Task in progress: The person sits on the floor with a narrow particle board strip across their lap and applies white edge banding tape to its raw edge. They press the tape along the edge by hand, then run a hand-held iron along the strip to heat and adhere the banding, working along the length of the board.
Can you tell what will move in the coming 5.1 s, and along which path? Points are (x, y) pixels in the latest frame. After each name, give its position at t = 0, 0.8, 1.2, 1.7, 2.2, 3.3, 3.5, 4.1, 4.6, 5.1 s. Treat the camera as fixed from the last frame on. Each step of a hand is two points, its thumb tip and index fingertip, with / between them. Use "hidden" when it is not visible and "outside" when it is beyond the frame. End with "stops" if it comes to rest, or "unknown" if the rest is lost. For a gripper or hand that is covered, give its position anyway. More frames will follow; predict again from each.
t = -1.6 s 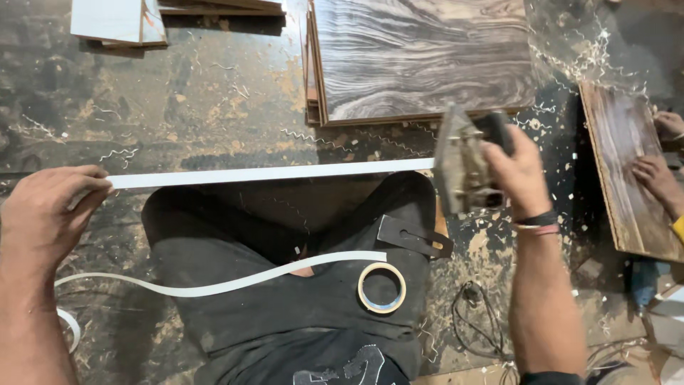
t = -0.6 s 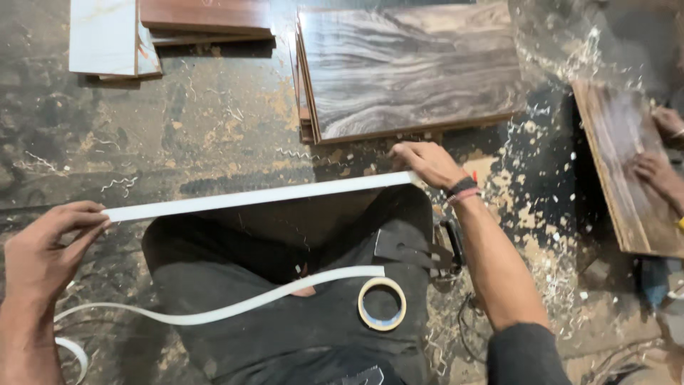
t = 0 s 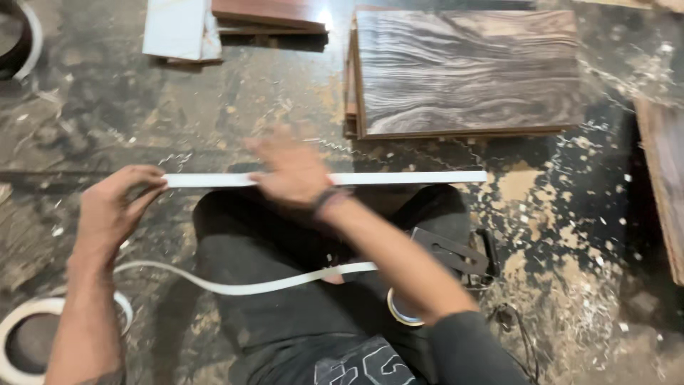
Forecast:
dark wood-grain board with white edge: (324, 182) (328, 184) (313, 190) (303, 191) (337, 187) (339, 186) (340, 192) (332, 193) (328, 191) (326, 189)
left hand: (168, 189)/(161, 177) (262, 162)/(256, 156) (199, 151)/(213, 152) (411, 170)/(402, 136) (236, 167)/(237, 150) (239, 199)/(224, 165) (231, 201)/(215, 170) (213, 204)/(202, 179) stops
right hand: (257, 176)/(252, 135) (453, 158)/(447, 160) (442, 164)/(441, 163) (440, 164)/(439, 163) (271, 173)/(280, 151) (447, 150)/(445, 158) (354, 165)/(355, 146) (474, 140)/(453, 152) (488, 186)/(477, 188) (474, 188)/(487, 191)

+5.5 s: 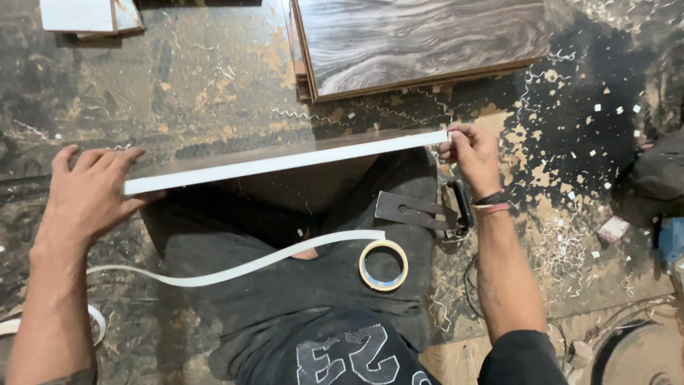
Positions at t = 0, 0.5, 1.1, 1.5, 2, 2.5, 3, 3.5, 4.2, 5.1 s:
dark wood-grain board with white edge: (286, 158) (263, 164) (270, 164) (275, 162) (275, 162) (273, 164) (268, 165) (229, 170) (249, 182) (282, 173)
flat slotted plane blade: (416, 212) (415, 212) (325, 142) (310, 127) (294, 112) hidden hidden hidden (142, 159) hidden
left hand: (162, 198)/(137, 147) (382, 221)/(370, 208) (305, 157)/(316, 140) (276, 162)/(293, 151) (349, 151)/(344, 144) (426, 119)/(438, 98) (305, 180)/(310, 164) (92, 181)/(78, 166) (129, 200)/(116, 175) (143, 198)/(159, 170)
right hand: (459, 133)/(453, 127) (441, 139)/(461, 113) (447, 131)/(426, 121) (444, 136)/(421, 124) (440, 140)/(417, 133) (445, 143)/(454, 126) (346, 184)/(347, 153) (384, 141)/(363, 131) (179, 176)/(169, 175) (268, 189)/(246, 163)

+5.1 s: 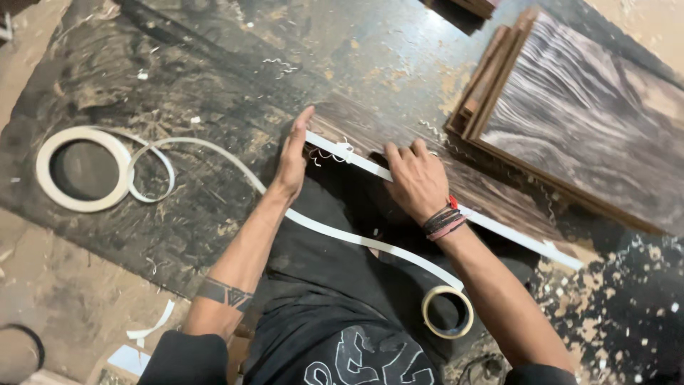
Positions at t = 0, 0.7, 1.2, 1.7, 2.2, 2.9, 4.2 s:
dark wood-grain board with white edge: (440, 187) outside (683, 301) stops
dark wood-grain board with raw edge: (593, 118) (593, 118) (593, 118) (606, 141) (569, 144) (589, 181) (472, 149)
flat slotted plane blade: hidden hidden (528, 280) (505, 288) stops
long white edge banding strip: (310, 224) (294, 213) (301, 212) (292, 200) (290, 202) (286, 197) (312, 103)
left hand: (295, 121)/(312, 107) (376, 291)/(386, 264) (391, 258)/(394, 244) (387, 254)/(396, 250) (387, 259)/(393, 254) (385, 254)/(391, 249) (443, 136)/(447, 123)
right hand: (387, 183)/(390, 152) (653, 300)/(667, 286) (503, 283)/(511, 274) (522, 187)/(569, 151) (466, 192)/(489, 147) (596, 195)/(592, 164) (610, 250)/(667, 254)

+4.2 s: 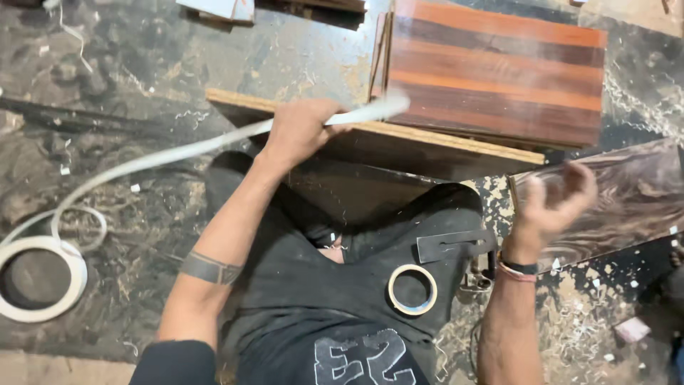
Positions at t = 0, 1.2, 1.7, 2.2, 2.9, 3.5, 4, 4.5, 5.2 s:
dark wood-grain board with raw edge: (376, 133) (377, 154) (355, 160) (360, 163) (375, 167) (416, 173) (428, 180) stops
masking tape roll: (413, 290) (413, 290) (413, 290) (413, 290) (408, 287) (375, 221) (380, 211) (383, 203) (337, 203)
long white edge banding strip: (214, 143) (240, 174) (287, 161) (274, 172) (257, 192) (245, 245) (234, 213) stops
left hand: (348, 130)/(346, 117) (377, 179)/(402, 164) (249, 147)/(249, 128) (226, 146)/(222, 129) (239, 153)/(240, 135) (309, 179)/(303, 153) (333, 175)/(329, 163) (376, 212)/(378, 188) (339, 181)/(338, 169)
right hand: (530, 178)/(575, 164) (407, 182)/(401, 164) (453, 174)/(451, 158) (428, 190)/(430, 161) (407, 318)/(410, 306) (378, 250)/(373, 240) (379, 239)/(376, 232) (379, 232)/(379, 221) (339, 202)/(332, 217)

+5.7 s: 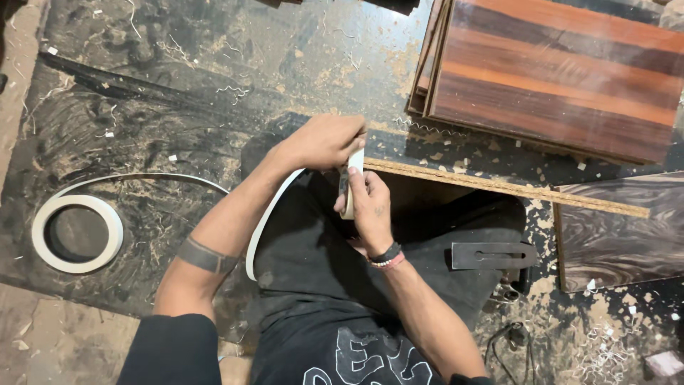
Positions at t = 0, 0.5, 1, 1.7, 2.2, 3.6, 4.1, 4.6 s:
dark wood-grain board with raw edge: (476, 184) (476, 184) (476, 178) (489, 180) (488, 173) (397, 158) (387, 156) (368, 156)
masking tape roll: (352, 189) (349, 189) (353, 182) (328, 198) (429, 289) (433, 294) stops
long white edge banding strip: (267, 214) (267, 214) (267, 214) (267, 214) (267, 214) (445, 168) (413, 158) (391, 159)
left hand: (364, 143)/(358, 136) (349, 156)/(355, 151) (334, 167)/(357, 154) (354, 167)/(347, 157) (358, 164)/(349, 142) (388, 161)/(390, 142) (382, 163)/(383, 142) (232, 120)/(243, 100)
right hand: (354, 171)/(346, 186) (353, 171)/(344, 187) (357, 171)/(346, 188) (342, 170)/(330, 182) (404, 312)/(411, 297) (436, 181)/(434, 157) (482, 187)/(484, 168) (510, 198)/(514, 181)

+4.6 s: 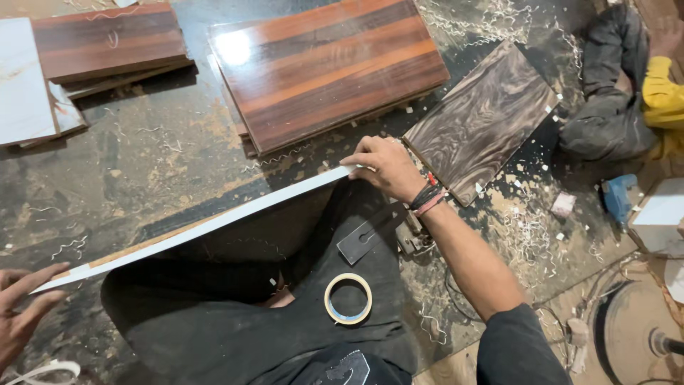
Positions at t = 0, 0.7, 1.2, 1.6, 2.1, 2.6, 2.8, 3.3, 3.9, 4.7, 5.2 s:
old metal clothes iron: (415, 232) (415, 232) (415, 232) (407, 221) (433, 162) (397, 155) (360, 162) (335, 167) (338, 167) (390, 144) (259, 196)
long white edge banding strip: (214, 225) (199, 221) (228, 211) (230, 212) (215, 218) (198, 222) (197, 221) (192, 224) (171, 235) (212, 216) (194, 225)
left hand: (67, 282)/(67, 256) (203, 234)/(202, 209) (334, 182)/(340, 174) (339, 176)/(341, 170) (341, 174)/(340, 170) (344, 177)/(343, 175) (323, 184)/(317, 185) (282, 200)/(275, 199) (279, 202)/(276, 199) (236, 219)/(229, 218) (224, 220)/(213, 210)
right hand: (352, 178)/(344, 165) (350, 177)/(344, 164) (415, 162)/(418, 151) (403, 197)/(402, 205) (452, 136)/(448, 141) (394, 112)/(401, 112) (359, 125)/(372, 124) (332, 137)/(340, 131) (345, 128)/(357, 126) (400, 108)/(407, 108) (258, 161)/(269, 153)

